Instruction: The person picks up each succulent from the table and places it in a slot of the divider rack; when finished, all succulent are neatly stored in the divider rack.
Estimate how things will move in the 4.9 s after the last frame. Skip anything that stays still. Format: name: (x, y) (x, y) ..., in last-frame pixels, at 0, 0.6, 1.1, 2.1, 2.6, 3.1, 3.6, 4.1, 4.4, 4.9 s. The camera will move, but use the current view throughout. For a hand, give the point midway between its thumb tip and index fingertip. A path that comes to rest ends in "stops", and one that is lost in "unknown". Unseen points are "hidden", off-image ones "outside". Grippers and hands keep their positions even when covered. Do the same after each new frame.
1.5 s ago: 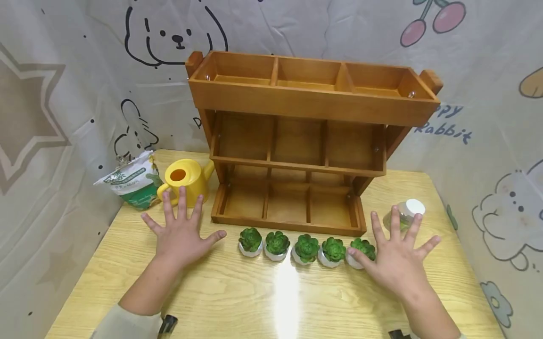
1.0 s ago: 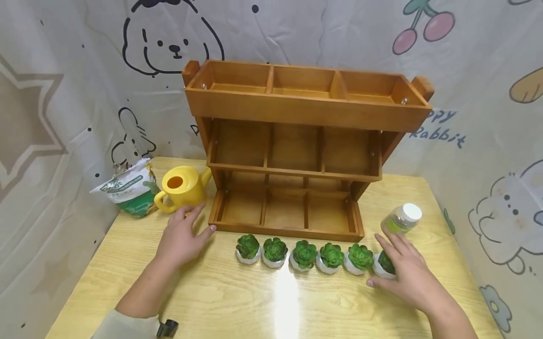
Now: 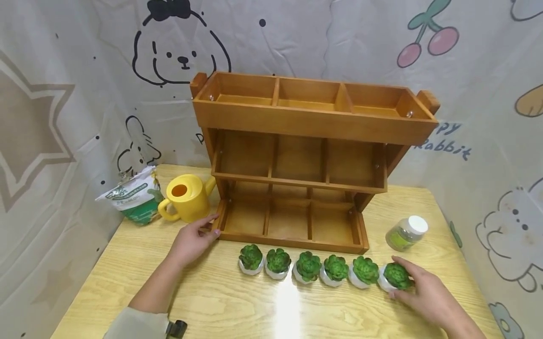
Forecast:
green succulent in white pot: (395, 277) (397, 272) (392, 257) (369, 236) (358, 230) (352, 226) (342, 224) (337, 226) stops
right hand: (386, 272) (388, 267) (384, 253) (364, 232) (355, 226) (348, 224) (339, 222) (333, 223) (330, 222) (334, 219)

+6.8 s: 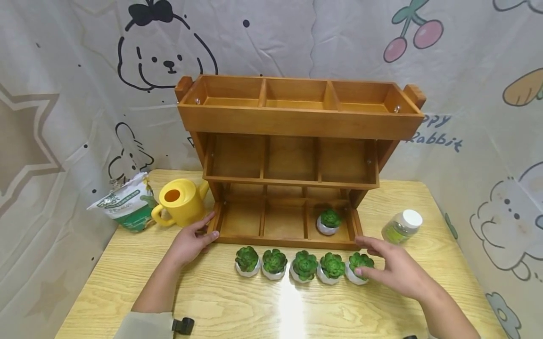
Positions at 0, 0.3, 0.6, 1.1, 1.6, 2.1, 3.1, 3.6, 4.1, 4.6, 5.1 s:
green succulent in white pot: (360, 267) (360, 268) (360, 268) (360, 269) (360, 268) (359, 264) (350, 242) (339, 235) (325, 228) (311, 222) (299, 221)
right hand: (352, 250) (350, 259) (350, 262) (349, 263) (351, 261) (349, 258) (344, 240) (332, 232) (319, 226) (304, 221) (294, 219)

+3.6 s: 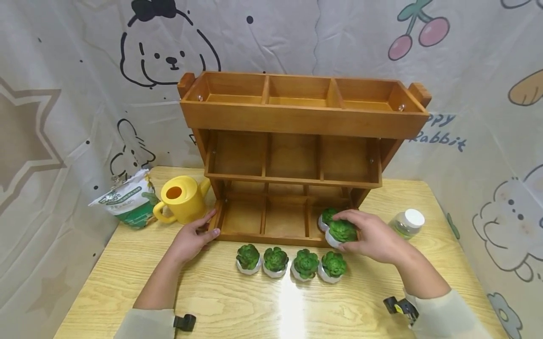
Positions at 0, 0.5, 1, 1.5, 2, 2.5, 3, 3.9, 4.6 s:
green succulent in white pot: (340, 234) (326, 227) (313, 221) (301, 220) (294, 216) (289, 217) stops
right hand: (334, 231) (320, 225) (306, 220) (295, 218) (289, 215) (284, 217) (285, 218) (291, 214) (305, 214)

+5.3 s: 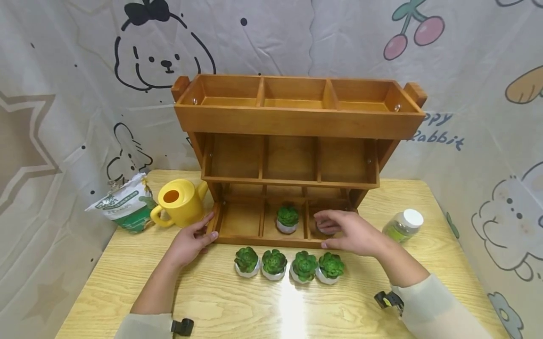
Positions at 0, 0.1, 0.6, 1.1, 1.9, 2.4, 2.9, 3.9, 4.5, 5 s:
green succulent in white pot: (330, 268) (330, 268) (330, 268) (330, 268) (330, 268) (330, 268) (330, 268) (333, 258) (328, 253) (318, 247)
right hand: (316, 229) (317, 230) (326, 242) (331, 255) (327, 262) (325, 265) (326, 266) (328, 258) (324, 251) (314, 245)

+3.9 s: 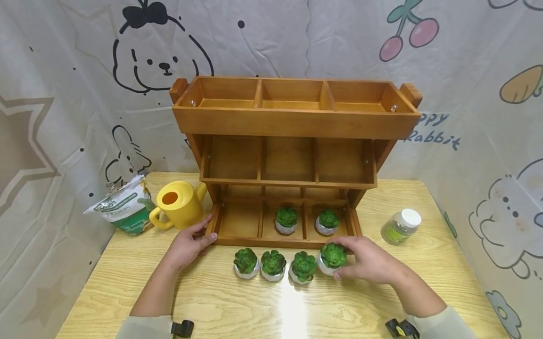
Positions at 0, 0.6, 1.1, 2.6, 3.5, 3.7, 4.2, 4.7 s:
green succulent in white pot: (332, 258) (326, 253) (317, 247) (274, 223) (248, 216) (244, 216) (240, 214) (239, 217)
right hand: (327, 258) (323, 251) (313, 245) (272, 224) (247, 216) (243, 215) (240, 214) (239, 218)

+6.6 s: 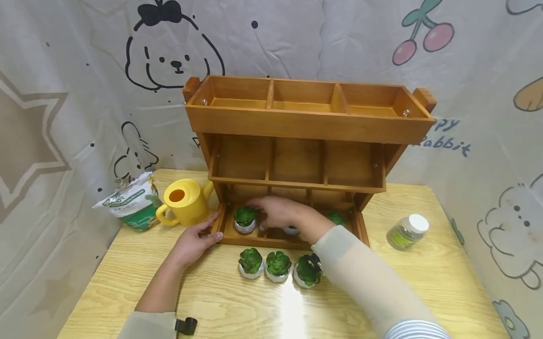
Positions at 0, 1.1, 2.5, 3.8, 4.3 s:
right hand: (253, 214) (273, 218) (295, 240) (304, 268) (305, 270)

